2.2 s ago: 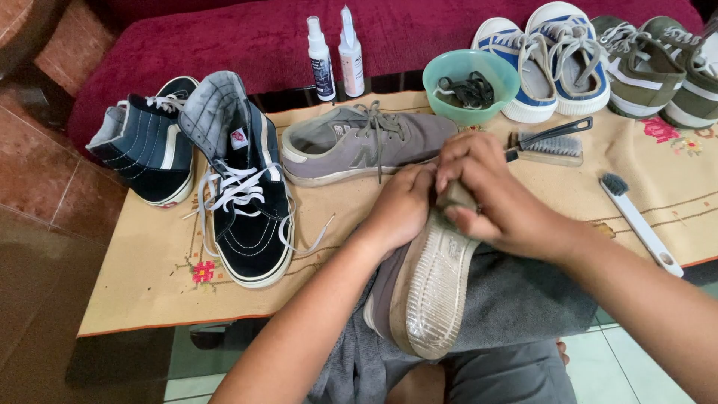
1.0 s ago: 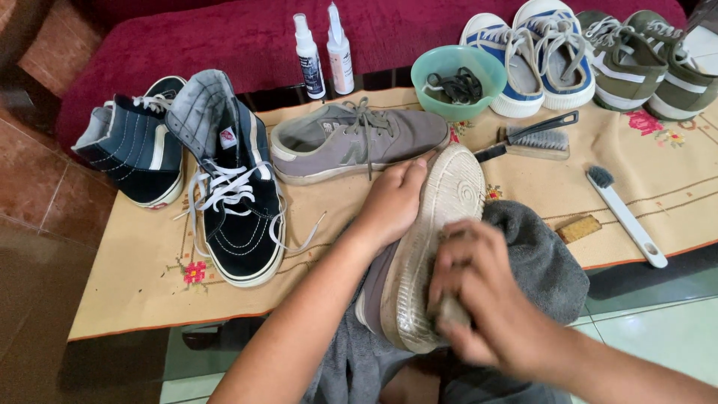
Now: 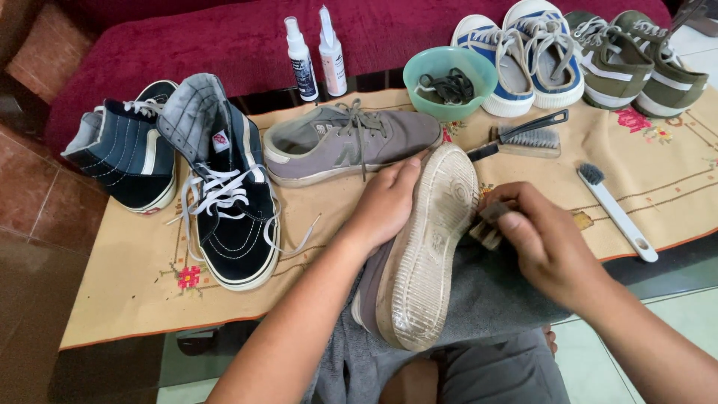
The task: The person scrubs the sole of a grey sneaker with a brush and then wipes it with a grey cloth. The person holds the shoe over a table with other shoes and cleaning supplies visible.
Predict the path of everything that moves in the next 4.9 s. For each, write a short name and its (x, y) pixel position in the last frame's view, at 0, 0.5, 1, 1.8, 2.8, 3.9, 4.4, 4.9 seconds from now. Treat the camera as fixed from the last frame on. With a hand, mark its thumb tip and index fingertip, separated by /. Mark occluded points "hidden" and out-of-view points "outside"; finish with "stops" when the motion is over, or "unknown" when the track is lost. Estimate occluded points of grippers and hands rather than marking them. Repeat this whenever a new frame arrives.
grey sneaker with a dirty cream sole: (423, 249) (421, 249) (411, 237) (406, 196) (403, 204) (401, 208) (406, 205) (407, 205)
wooden block brush with dark bristles: (494, 222) (543, 181) (550, 177) stops
black long-handled brush: (518, 135) (518, 135) (502, 142) (506, 70) (427, 169) (424, 195) (430, 168) (439, 151)
left hand: (416, 158)/(434, 151) (428, 160)/(431, 148) (395, 153)/(409, 132) (325, 129)/(347, 122) (314, 131)/(342, 111) (314, 133)/(344, 111) (321, 129)/(349, 110) (319, 137)/(352, 116)
right hand: (504, 212)/(487, 207) (523, 151)/(521, 186) (513, 138)/(509, 106) (522, 82)/(515, 74) (448, 131)/(443, 137) (439, 155)/(438, 167) (452, 125)/(448, 135) (473, 110)/(462, 116)

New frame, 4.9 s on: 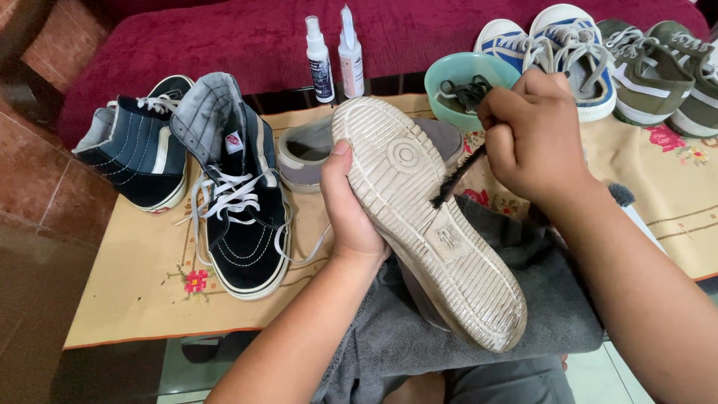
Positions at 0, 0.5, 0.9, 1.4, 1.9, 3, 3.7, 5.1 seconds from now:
grey sneaker with a dirty cream sole: (427, 222) (428, 223) (428, 222) (428, 224) (426, 221) (426, 286) (432, 288) (430, 292)
black long-handled brush: (467, 168) (462, 178) (465, 173) (462, 184) (458, 196) (447, 252) (447, 240) (434, 273)
left hand: (339, 147)/(373, 125) (339, 147)/(374, 125) (339, 147)/(372, 128) (339, 147)/(372, 130) (337, 145)/(369, 130) (444, 158)/(460, 177) (458, 166)/(463, 186) (446, 170)/(459, 185)
right hand: (502, 125)/(490, 130) (491, 139)/(479, 140) (498, 133)/(486, 134) (494, 143)/(481, 142) (487, 154)/(472, 151) (449, 186)/(465, 197) (449, 179)/(457, 186) (428, 214)/(441, 212)

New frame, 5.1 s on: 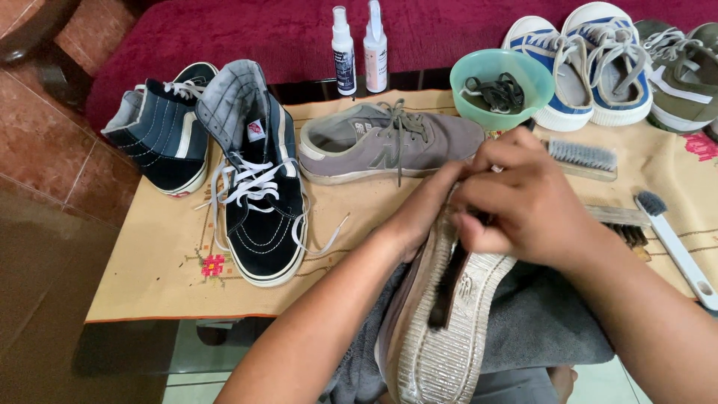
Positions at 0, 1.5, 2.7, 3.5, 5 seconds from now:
black long-handled brush: (454, 269) (449, 285) (455, 274) (468, 246) (469, 232)
left hand: (470, 166)/(483, 182) (470, 157)/(476, 176) (468, 155)/(477, 174) (467, 153)/(477, 174) (465, 153)/(467, 174)
right hand: (452, 209)/(464, 208) (448, 227)/(464, 221) (450, 216)/(463, 214) (468, 194)/(486, 194) (465, 182)/(487, 178)

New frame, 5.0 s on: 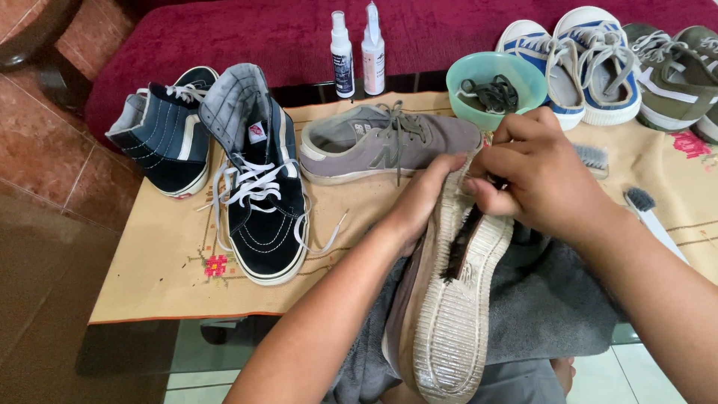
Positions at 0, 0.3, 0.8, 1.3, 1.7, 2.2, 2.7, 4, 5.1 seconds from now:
black long-handled brush: (468, 229) (446, 305) (444, 309) (446, 311) (466, 267) (463, 294) (504, 245) (498, 262) (508, 244)
left hand: (463, 153)/(465, 173) (459, 151)/(459, 173) (458, 146)/(464, 171) (457, 145)/(467, 173) (457, 144)/(467, 174) (458, 142)/(467, 178) (412, 134)/(445, 149) (462, 158)/(489, 182) (464, 162)/(482, 174)
right hand: (464, 181)/(485, 177) (433, 251)/(454, 241) (432, 259)/(455, 245) (434, 265)/(457, 246) (462, 223)/(483, 213) (458, 242)/(480, 240) (535, 205)/(548, 221) (492, 208)/(520, 212) (507, 191)/(526, 192)

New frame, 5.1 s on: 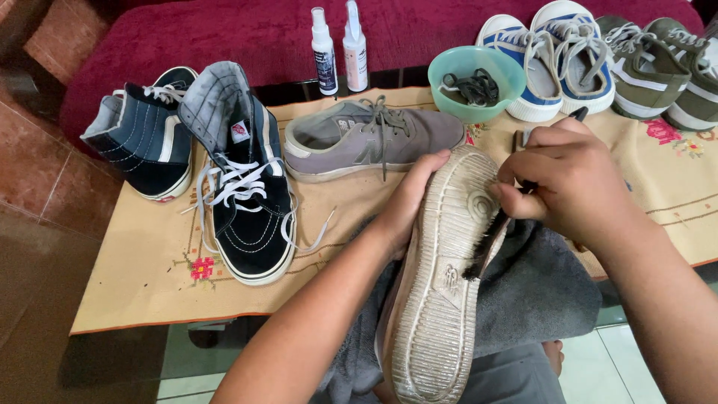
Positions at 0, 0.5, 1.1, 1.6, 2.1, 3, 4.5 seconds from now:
black long-handled brush: (494, 232) (498, 228) (491, 243) (500, 237) (492, 242) (481, 256) (472, 250)
left hand: (448, 153)/(466, 165) (444, 153)/(466, 168) (446, 151)/(480, 173) (449, 156)/(468, 169) (446, 153)/(473, 169) (449, 154)/(471, 170) (453, 153)/(467, 176)
right hand: (491, 180)/(509, 180) (500, 179)/(520, 185) (486, 197)/(501, 195) (500, 190)/(521, 192) (489, 199)/(509, 198) (476, 213)/(497, 209) (468, 206)/(501, 203)

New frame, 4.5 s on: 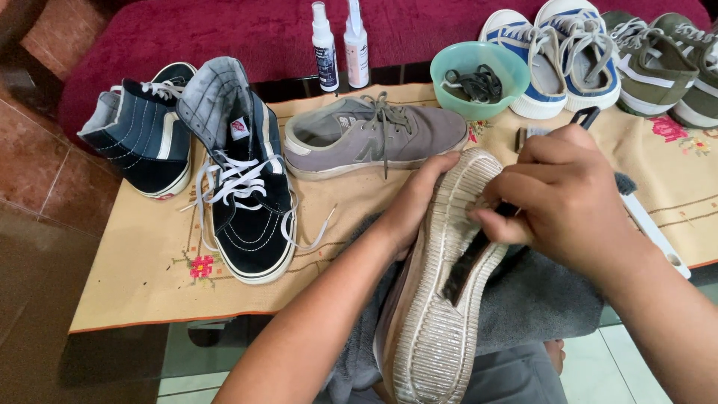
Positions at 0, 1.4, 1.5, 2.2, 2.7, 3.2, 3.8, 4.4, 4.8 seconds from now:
grey sneaker with a dirty cream sole: (442, 277) (443, 278) (443, 277) (424, 197) (454, 183) (444, 158) (431, 146) (451, 151) (444, 153)
black long-handled brush: (476, 251) (491, 250) (503, 225) (498, 227) (489, 254) (497, 277) (514, 241) (509, 210) (500, 218)
left hand: (456, 152)/(470, 175) (456, 155)/(473, 171) (453, 154)/(471, 164) (333, 106)/(390, 81) (421, 130)/(429, 87) (443, 152)/(435, 123) (424, 141)/(423, 107) (422, 158)/(427, 133) (414, 159)/(421, 136)
right hand: (472, 206)/(505, 203) (491, 200)/(509, 198) (510, 176)/(533, 182) (491, 308)/(500, 240) (473, 304)/(524, 212) (450, 291)/(491, 219) (552, 223)/(514, 228) (561, 176)/(549, 200) (551, 178)/(552, 212)

